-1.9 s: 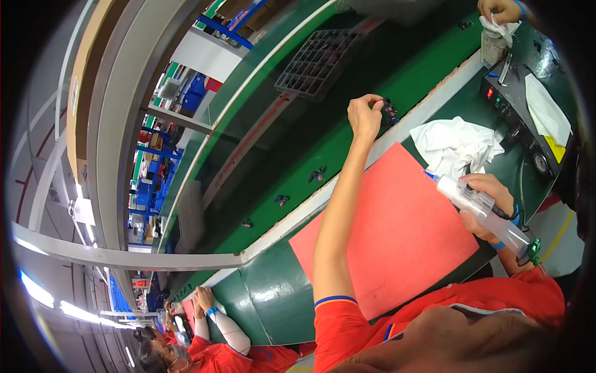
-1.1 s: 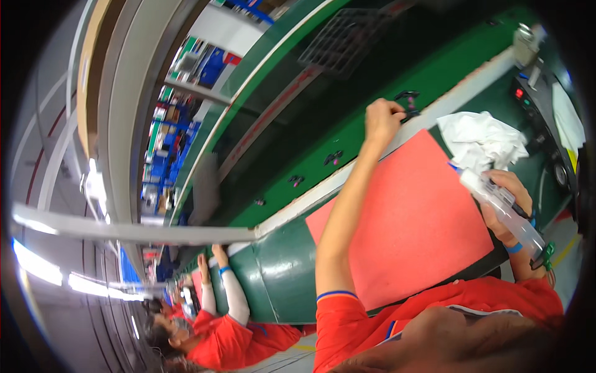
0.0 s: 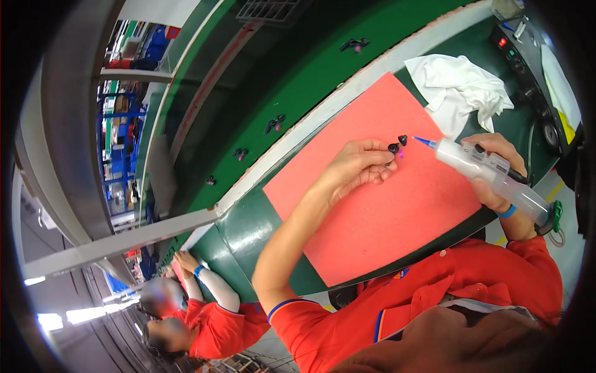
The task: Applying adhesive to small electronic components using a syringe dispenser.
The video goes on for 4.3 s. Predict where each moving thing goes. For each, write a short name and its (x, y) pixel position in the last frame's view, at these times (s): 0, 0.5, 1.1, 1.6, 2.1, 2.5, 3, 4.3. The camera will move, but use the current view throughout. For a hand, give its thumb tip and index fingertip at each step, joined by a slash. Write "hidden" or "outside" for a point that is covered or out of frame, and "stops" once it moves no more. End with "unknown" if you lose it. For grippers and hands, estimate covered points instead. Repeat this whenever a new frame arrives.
clear adhesive syringe with blue tip: (489, 179) (476, 184) (479, 188) (479, 185) (492, 183) (492, 180) (476, 196) (495, 181)
black earbud with pink tab: (397, 147) (410, 147) (414, 152) (414, 153) (414, 151) (405, 165) (408, 166) (357, 41)
left hand: (391, 154)/(392, 153) (404, 161)/(406, 153) (409, 166)/(410, 155) (408, 167)/(409, 156) (405, 165)/(410, 155) (401, 163)/(406, 151) (402, 163)/(407, 153) (348, 33)/(347, 29)
right hand: (473, 182)/(480, 135) (453, 187)/(456, 156) (449, 184)/(452, 159) (454, 185)/(455, 157) (469, 193)/(480, 156) (477, 189)/(484, 141) (452, 192)/(455, 169) (475, 182)/(490, 142)

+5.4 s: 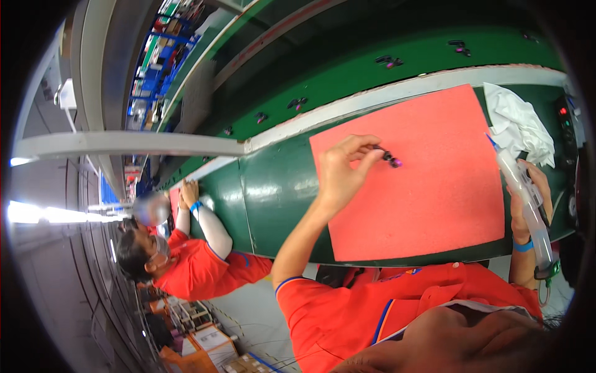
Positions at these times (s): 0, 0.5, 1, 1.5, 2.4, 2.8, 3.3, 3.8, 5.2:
clear adhesive syringe with blue tip: (525, 205) (525, 204) (525, 205) (524, 204) (528, 209) (522, 207) (516, 206) stops
black earbud with pink tab: (388, 157) (438, 148) (435, 147) (434, 146) (447, 121) (469, 145) (469, 149) (469, 153) (469, 155)
left hand: (376, 153)/(376, 143) (427, 146)/(428, 138) (421, 147)/(421, 136) (423, 147)/(426, 136) (439, 130)/(438, 127) (461, 154)/(459, 155) unknown
right hand: (517, 190)/(531, 166) (511, 197)/(530, 170) (510, 199)/(529, 172) (509, 199)/(529, 171) (513, 206)/(530, 177) (505, 199)/(520, 171) (495, 193)/(507, 167) (490, 193)/(504, 169) (489, 193)/(504, 169)

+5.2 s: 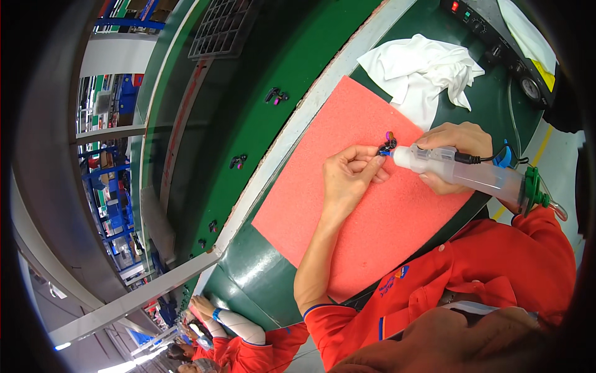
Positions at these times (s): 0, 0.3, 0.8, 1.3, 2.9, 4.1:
clear adhesive syringe with blue tip: (460, 173) (462, 170) (474, 167) (475, 173) (463, 173) (474, 170)
black earbud with pink tab: (387, 145) (388, 146) (382, 147) (382, 159) hidden (380, 153)
right hand: (427, 174)/(425, 145) (429, 173)/(427, 144) (452, 185)/(461, 136) (448, 180)/(446, 144) (431, 172)/(432, 147) (455, 182)/(460, 135)

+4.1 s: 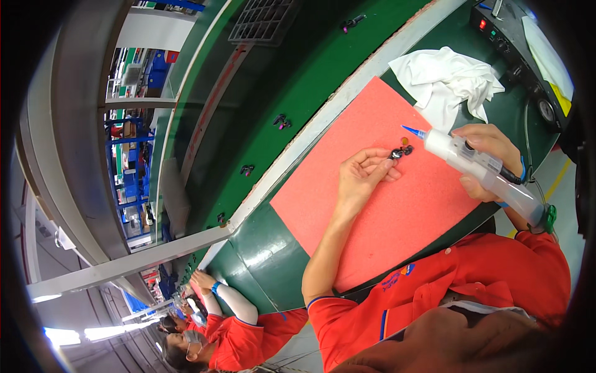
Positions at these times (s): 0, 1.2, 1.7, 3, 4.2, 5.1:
black earbud with pink tab: (400, 151) (395, 153) (313, 77) (285, 130) stops
black earbud with pink tab: (351, 23) (351, 23) (351, 23) (404, 124) (410, 138) (399, 156)
left hand: (390, 161)/(390, 152) (387, 157)/(385, 145) (315, 84)/(307, 77) (396, 139)/(396, 141) (404, 149)/(406, 140) (402, 152)/(409, 145)
right hand: (465, 184)/(471, 139) (465, 173)/(467, 132) (464, 171)/(471, 132) (465, 177)/(471, 134) (454, 165)/(454, 137) (454, 180)/(454, 149)

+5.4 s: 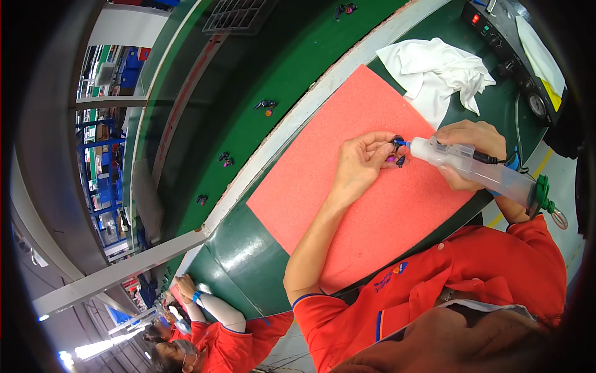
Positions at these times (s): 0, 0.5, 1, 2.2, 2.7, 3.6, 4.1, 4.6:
clear adhesive syringe with blue tip: (473, 170) (510, 138) (487, 99) stops
small white wiping cloth: (539, 53) (539, 53) (539, 53) hidden (492, 8) (433, 148) (409, 140) (405, 150)
black earbud with pink tab: (397, 149) (402, 141) (401, 153) (408, 153) (411, 142) (372, 140) (382, 148) (384, 150)
left hand: (391, 145)/(398, 138) (385, 140)/(388, 132) (384, 139)/(387, 134) (385, 142)/(389, 134) (394, 137)/(395, 117) (378, 131)/(378, 123) (391, 143)/(392, 135) (386, 143)/(387, 132)
right hand: (444, 168)/(445, 139) (501, 139)/(499, 106) (487, 97)/(468, 89) unknown

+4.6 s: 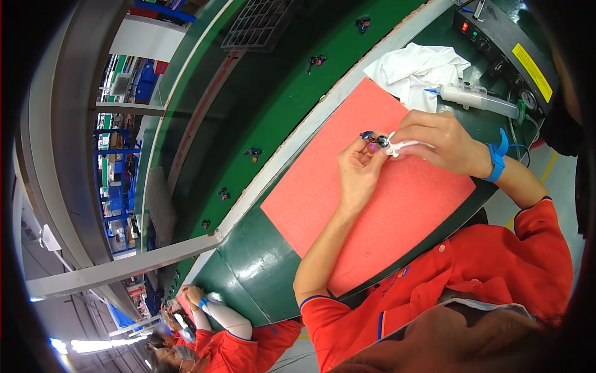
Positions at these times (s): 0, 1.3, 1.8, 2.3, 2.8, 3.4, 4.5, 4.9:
clear adhesive syringe with blue tip: (478, 101) (478, 101) (478, 101) (488, 101) (496, 100) (507, 116) (477, 135) (470, 151)
small white wiping cloth: (400, 147) (522, 43) (527, 48) (535, 57) stops
black earbud with pink tab: (376, 140) (315, 106) (277, 115) (262, 129) stops
black earbud with pink tab: (316, 62) (316, 62) (316, 62) (316, 62) (316, 62) (316, 62) (375, 121) (396, 136)
left hand: (386, 147)/(386, 137) (323, 118)/(325, 112) (269, 120)/(265, 113) (461, 111)/(463, 92) (484, 108)/(483, 95) (492, 112)/(494, 98) (366, 134)/(370, 137) (391, 150)/(395, 144)
right hand: (408, 147)/(401, 141) (532, 48)/(529, 42) unknown

